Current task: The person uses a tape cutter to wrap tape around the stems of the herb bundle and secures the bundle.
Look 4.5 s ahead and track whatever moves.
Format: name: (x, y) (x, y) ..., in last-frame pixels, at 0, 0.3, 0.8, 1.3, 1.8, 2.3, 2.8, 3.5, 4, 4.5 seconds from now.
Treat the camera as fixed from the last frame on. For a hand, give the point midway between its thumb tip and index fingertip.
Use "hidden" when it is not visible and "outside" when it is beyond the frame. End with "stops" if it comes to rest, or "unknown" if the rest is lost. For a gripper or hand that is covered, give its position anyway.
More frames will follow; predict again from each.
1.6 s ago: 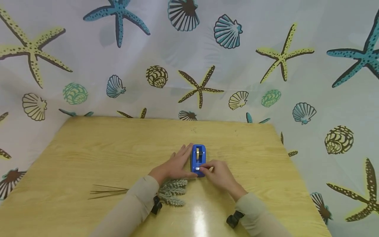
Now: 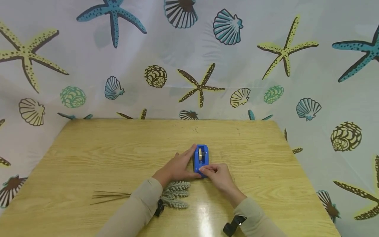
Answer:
right hand: (190, 163) (190, 165) (191, 168) (191, 170) (191, 173) (191, 174) (191, 176) (192, 180) (192, 182) (193, 183)

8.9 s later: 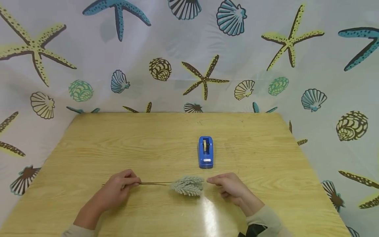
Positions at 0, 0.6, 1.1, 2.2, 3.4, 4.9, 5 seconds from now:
grey-green herb bundle: (180, 186) (191, 196) (214, 186) (241, 181) (246, 183) (244, 181) (244, 180)
left hand: (136, 177) (150, 180) (173, 177) (191, 173) (195, 172) stops

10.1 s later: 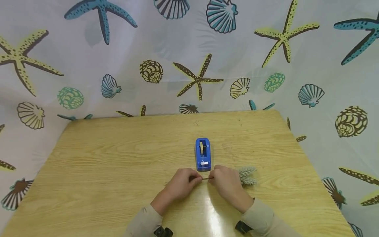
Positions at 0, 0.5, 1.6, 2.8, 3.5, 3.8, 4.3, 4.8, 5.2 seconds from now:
left hand: (191, 173) (191, 173) (190, 171) (190, 168) (190, 167) stops
right hand: (197, 174) (198, 173) (198, 171) (197, 168) stops

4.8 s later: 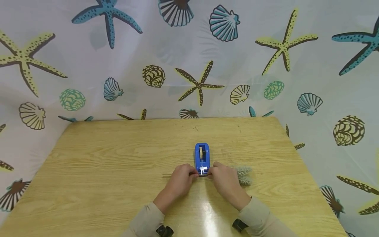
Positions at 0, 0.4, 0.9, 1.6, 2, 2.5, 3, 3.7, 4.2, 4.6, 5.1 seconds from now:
left hand: (188, 170) (188, 170) (188, 169) (188, 167) (187, 168) (187, 167) (187, 166) (187, 166) (189, 149) stops

